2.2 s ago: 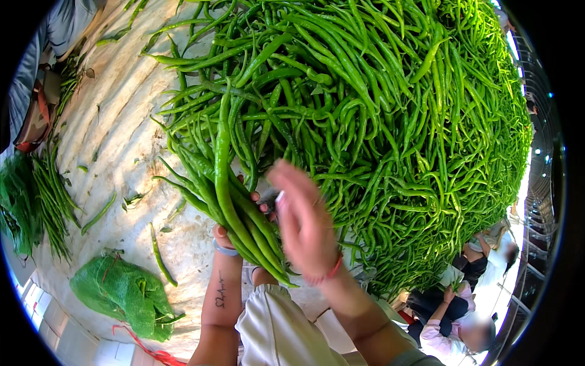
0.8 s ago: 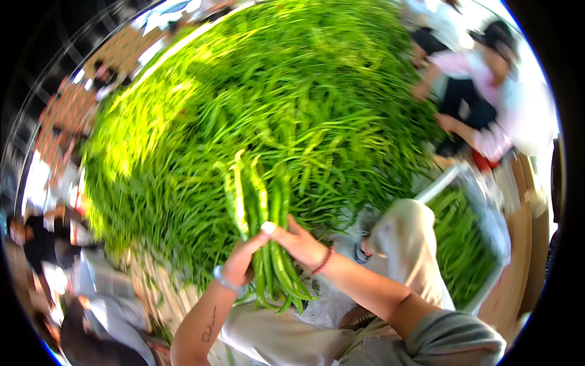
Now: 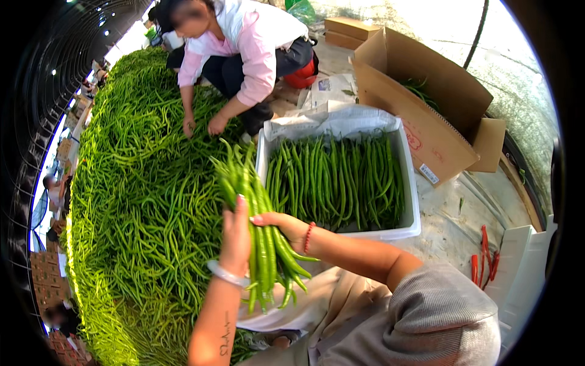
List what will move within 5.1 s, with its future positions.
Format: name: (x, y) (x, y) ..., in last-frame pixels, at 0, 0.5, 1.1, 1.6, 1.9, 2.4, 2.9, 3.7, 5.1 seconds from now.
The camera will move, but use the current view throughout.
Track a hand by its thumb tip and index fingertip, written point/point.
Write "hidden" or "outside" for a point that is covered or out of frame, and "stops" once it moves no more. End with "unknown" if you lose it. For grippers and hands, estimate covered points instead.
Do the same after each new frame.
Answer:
large bunch of long green peppers: (257, 229) (347, 179) (346, 179) (342, 182) (338, 180) hidden hidden hidden hidden
left hand: (235, 200)/(250, 197) (219, 277)/(212, 259) (205, 290)/(205, 279) (209, 299)/(206, 289) (208, 308)/(208, 300) (207, 317)/(206, 308) (211, 330)/(210, 322) (220, 338)/(218, 330) unknown
right hand: (254, 220)/(244, 224) (341, 169)/(343, 169) (345, 164)/(360, 143) (328, 186)/(322, 172) (335, 205)/(325, 200) (343, 185)/(339, 168) (351, 202)/(347, 200) (338, 198)/(339, 197) (260, 217)/(252, 212)

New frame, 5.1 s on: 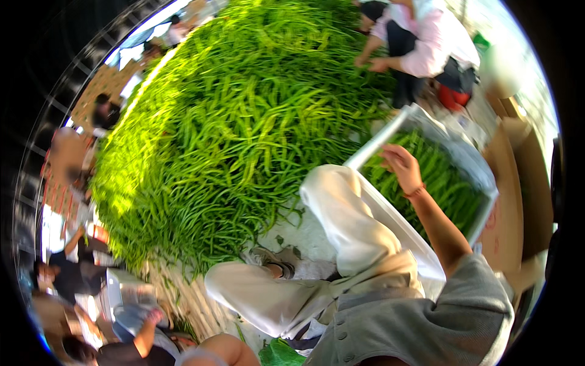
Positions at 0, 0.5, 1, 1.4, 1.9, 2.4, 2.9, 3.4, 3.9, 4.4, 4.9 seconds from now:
handful of curly green peppers: hidden hidden hidden hidden hidden hidden (321, 218) (325, 182) (346, 213) (334, 222) (340, 207)
right hand: (392, 155)/(388, 147) (406, 157)/(404, 147) (385, 164)/(383, 153) (381, 156)/(378, 144) (302, 228)/(295, 216) (289, 192)/(287, 187) (297, 192)/(300, 190) (299, 180)/(305, 180) (318, 206)/(317, 202) (306, 210)/(308, 212) (310, 202)/(309, 198)

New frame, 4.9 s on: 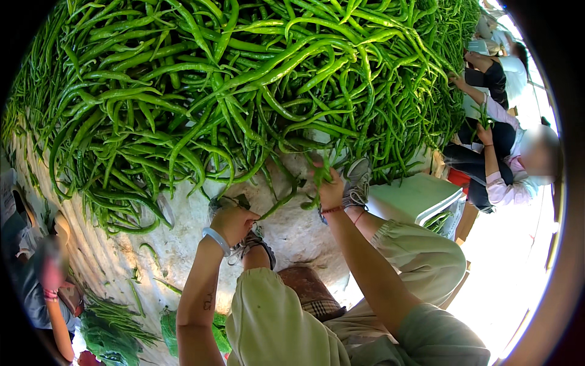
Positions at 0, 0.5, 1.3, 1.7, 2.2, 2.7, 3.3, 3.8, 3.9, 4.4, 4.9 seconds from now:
handful of curly green peppers: (321, 178) (290, 173) (408, 287) (429, 300) (433, 295) (433, 295) (433, 295) hidden hidden hidden hidden
left hand: (247, 222)/(253, 216) (253, 197)/(250, 187) unknown
right hand: (315, 174)/(314, 165) (288, 171)/(292, 165) (454, 346)/(441, 349) (455, 341)/(460, 332) (446, 309)/(447, 301) (419, 283)/(422, 273) (381, 292)/(381, 282) (381, 291)/(379, 282) (393, 289)/(397, 281) (422, 228)/(428, 209) (265, 91)/(254, 72)

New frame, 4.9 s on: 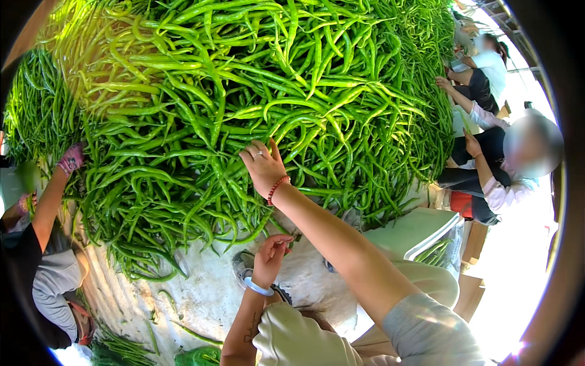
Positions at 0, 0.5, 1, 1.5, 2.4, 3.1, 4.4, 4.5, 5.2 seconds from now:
small bunch of long green peppers: hidden (229, 221) (249, 235) (224, 240) (239, 239) (233, 212) (237, 238) (232, 232) (233, 167)
left hand: (282, 244)/(286, 237) (275, 248)/(258, 228) (277, 253)/(279, 227) (226, 234)/(234, 230) (250, 231)/(255, 209) (223, 199)/(220, 187) (235, 226)/(227, 213) (236, 222)/(227, 209) (252, 161)/(241, 149)
right hand: (252, 167)/(242, 153) (239, 223)/(225, 204) (251, 213)/(246, 188) (290, 153)/(289, 143) (319, 132)/(325, 120) (304, 166)/(302, 150) (324, 172)/(332, 164) (344, 162)/(353, 152) (313, 170)/(320, 149)

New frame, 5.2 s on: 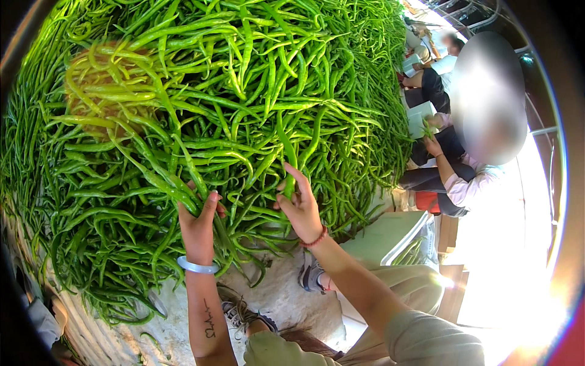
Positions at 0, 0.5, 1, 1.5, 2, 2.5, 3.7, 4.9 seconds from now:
small bunch of long green peppers: (195, 201) (213, 236) (164, 249) (124, 312) (228, 253) (390, 297) (402, 319) hidden
left hand: (214, 194)/(200, 181) (244, 237)/(234, 212) (168, 239)/(167, 226) (116, 338)/(118, 315) (241, 256)/(243, 228) (421, 308)/(422, 283) (420, 335)/(421, 319) (398, 334)/(401, 321)
right hand: (277, 195)/(281, 173) (238, 243)/(233, 232) (291, 227)/(264, 209) (257, 230)/(228, 219) (222, 176)/(204, 165) (363, 361)/(354, 304) (405, 313)/(405, 312) (436, 342)/(435, 341)

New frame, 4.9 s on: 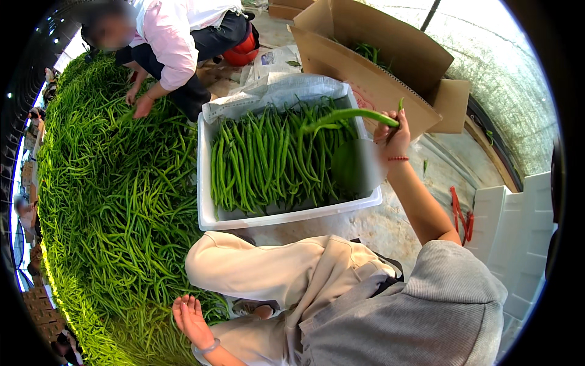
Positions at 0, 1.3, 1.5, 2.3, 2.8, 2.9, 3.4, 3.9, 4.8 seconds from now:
left hand: (183, 305)/(179, 297) (186, 304)/(182, 297) (185, 303)/(182, 296) (184, 323)/(180, 317) (190, 334)/(185, 325) (193, 332)/(190, 325) (232, 353)/(232, 344) (188, 324)/(185, 316) (179, 309)/(181, 301)
right hand: (403, 109)/(394, 115) (336, 184)/(337, 160) (333, 162)/(337, 143) (331, 157)/(334, 140) (337, 137)/(338, 126) (328, 142)/(324, 130) (262, 170)/(255, 167) (174, 305)/(162, 296) (199, 305)/(205, 303)

